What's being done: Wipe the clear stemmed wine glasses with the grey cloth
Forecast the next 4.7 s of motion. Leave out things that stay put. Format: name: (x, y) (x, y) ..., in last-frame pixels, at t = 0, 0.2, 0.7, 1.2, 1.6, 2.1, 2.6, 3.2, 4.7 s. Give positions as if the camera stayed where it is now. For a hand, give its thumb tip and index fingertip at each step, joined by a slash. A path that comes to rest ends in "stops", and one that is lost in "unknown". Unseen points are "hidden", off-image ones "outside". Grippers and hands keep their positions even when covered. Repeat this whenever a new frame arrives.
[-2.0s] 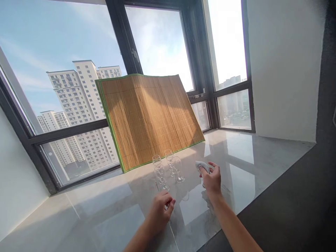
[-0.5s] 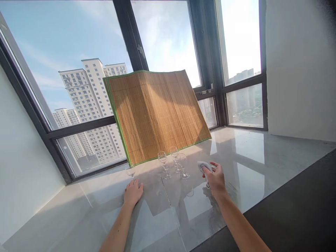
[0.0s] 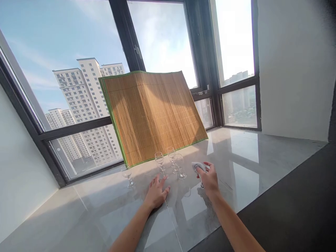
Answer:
clear stemmed wine glass: (161, 167) (161, 166) (126, 182) (126, 180) (127, 179) (127, 182) stops
clear stemmed wine glass: (180, 166) (180, 166) (180, 166) (180, 166) (180, 166) (180, 166) (178, 168) (124, 187) (125, 189)
clear stemmed wine glass: (159, 160) (159, 160) (159, 160) (159, 160) (159, 160) (159, 160) (159, 160) (159, 160) (149, 169)
left hand: (169, 188)/(168, 177) (171, 186)/(170, 177) (139, 201)/(137, 194) (137, 196)/(136, 191) (136, 194)/(135, 189) (168, 196)/(170, 189) (186, 193)/(187, 182) (136, 206)/(132, 198) (160, 179)/(156, 177)

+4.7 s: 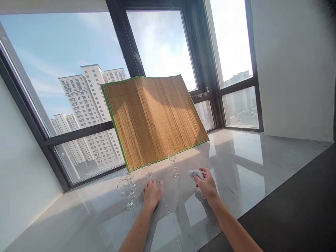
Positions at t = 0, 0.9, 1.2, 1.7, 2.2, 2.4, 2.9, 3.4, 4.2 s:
clear stemmed wine glass: (148, 173) (139, 174) stops
clear stemmed wine glass: (174, 165) (174, 165) (171, 165) (152, 184) (142, 179) stops
clear stemmed wine glass: (172, 159) (172, 159) (172, 159) (172, 159) (172, 159) (172, 159) (172, 159) (172, 161) (142, 193)
left hand: (160, 182)/(156, 180) (179, 187)/(177, 176) (182, 184)/(180, 174) (163, 208)/(160, 196) (156, 196)/(150, 188) (154, 196)/(148, 189) (178, 179)/(175, 171) (181, 178)/(178, 171) (153, 221)/(152, 206)

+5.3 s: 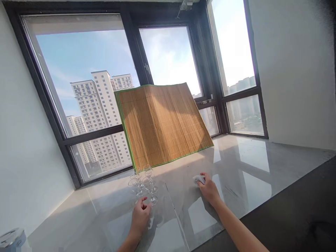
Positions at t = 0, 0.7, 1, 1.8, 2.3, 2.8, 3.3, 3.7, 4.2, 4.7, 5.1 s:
grey cloth: (198, 180) (198, 180) (198, 180) (195, 182) (182, 184) (184, 172) (182, 189) (189, 176) (184, 182) (178, 194) (180, 194)
clear stemmed wine glass: (151, 191) (149, 189) (148, 189) (181, 185) (177, 186) (175, 180) (177, 189) (174, 181) (167, 180) (165, 180) (169, 180)
left hand: (150, 203)/(147, 199) (153, 200)/(152, 197) (154, 197)/(153, 197) (178, 190)/(179, 196) (171, 188)/(174, 188) (167, 188)/(170, 187) (169, 190)/(173, 191) (174, 187)/(173, 196) (172, 185)/(173, 193) (173, 184)/(174, 191) (177, 187)/(178, 190)
right hand: (200, 181)/(199, 175) (199, 180)/(199, 175) (199, 180)/(199, 175) (197, 184)/(197, 177) (185, 188)/(179, 179) (183, 174)/(184, 167) (184, 187)/(183, 178) (186, 177)/(188, 169) (183, 181)/(185, 171) (179, 196)/(177, 181) (179, 197)/(176, 180)

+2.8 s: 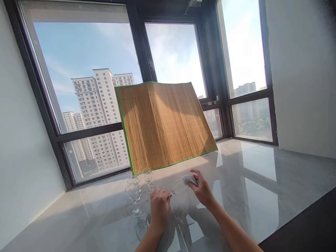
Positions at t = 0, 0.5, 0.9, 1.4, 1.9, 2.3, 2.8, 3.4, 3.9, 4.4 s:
grey cloth: (190, 180) (187, 199) (195, 185) (190, 191) (183, 205) (185, 206) (183, 208) (177, 198) (184, 174) hidden
clear stemmed wine glass: (178, 188) (181, 199) (178, 189) (170, 188) (168, 188) (172, 188) (172, 190) (173, 185) (182, 168) hidden
left hand: (168, 197)/(173, 195) (171, 199)/(176, 200) (177, 197)/(176, 207) (176, 195)/(175, 203) (177, 194)/(177, 201) (181, 197)/(182, 200) (180, 195)/(182, 200) (171, 195)/(172, 195) (155, 193)/(149, 192) (154, 192)/(144, 189)
right hand: (188, 182)/(189, 174) (190, 198)/(187, 186) (192, 185)/(194, 176) (189, 190)/(190, 178) (184, 209)/(180, 189) (184, 210)/(180, 188) (183, 210)/(179, 189) (177, 197)/(177, 184) (184, 176)/(185, 169) unknown

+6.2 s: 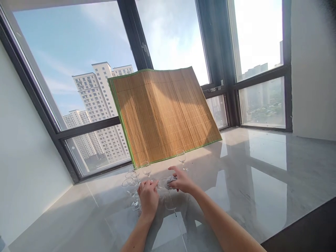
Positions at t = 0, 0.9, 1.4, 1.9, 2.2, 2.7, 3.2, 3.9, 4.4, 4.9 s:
grey cloth: (171, 182) (171, 179) (170, 182) (170, 178) (171, 181) (188, 168) (189, 167) (185, 164) (165, 181) (168, 186)
clear stemmed wine glass: (131, 192) (131, 192) (131, 192) (131, 192) (131, 192) (131, 192) (132, 187) (155, 179) (160, 185) (165, 188)
clear stemmed wine glass: (164, 183) (162, 177) (163, 176) (164, 172) (166, 173) (183, 163) stops
left hand: (153, 188)/(159, 181) (164, 183)/(165, 186) (164, 187)/(163, 177) (162, 184)/(165, 177) (165, 191)/(164, 177) (128, 184)/(108, 180) (141, 188)/(132, 186) (160, 182)/(151, 173) (157, 192)/(157, 180) (158, 194)/(161, 186)
right hand: (171, 185)/(168, 171) (170, 179)/(171, 166) (167, 186)/(167, 169) (168, 182)/(167, 168) (166, 185)/(165, 172) (186, 171)/(192, 162) (187, 170)/(193, 162) (182, 166)/(188, 154) (168, 184)/(162, 168) (178, 186)/(170, 171)

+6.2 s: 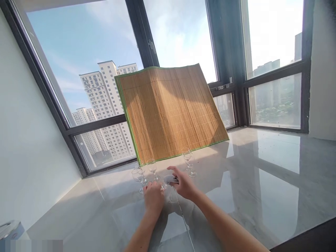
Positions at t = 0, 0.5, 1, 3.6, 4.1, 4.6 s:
grey cloth: (171, 180) (179, 169) (173, 180) (198, 176) (198, 175) hidden
clear stemmed wine glass: (140, 180) (140, 180) (140, 180) (143, 176) (144, 176) (167, 175)
clear stemmed wine glass: (167, 184) (168, 180) (164, 175) (196, 166) stops
left hand: (161, 187)/(162, 187) (164, 185)/(165, 187) (167, 179)/(168, 186) (150, 179)/(146, 178) (150, 180)/(147, 179) (170, 180)/(166, 173)
right hand: (173, 182)/(168, 169) (181, 172)/(179, 160) (172, 183)/(172, 169) (196, 168)/(202, 169) (196, 169)/(205, 168) unknown

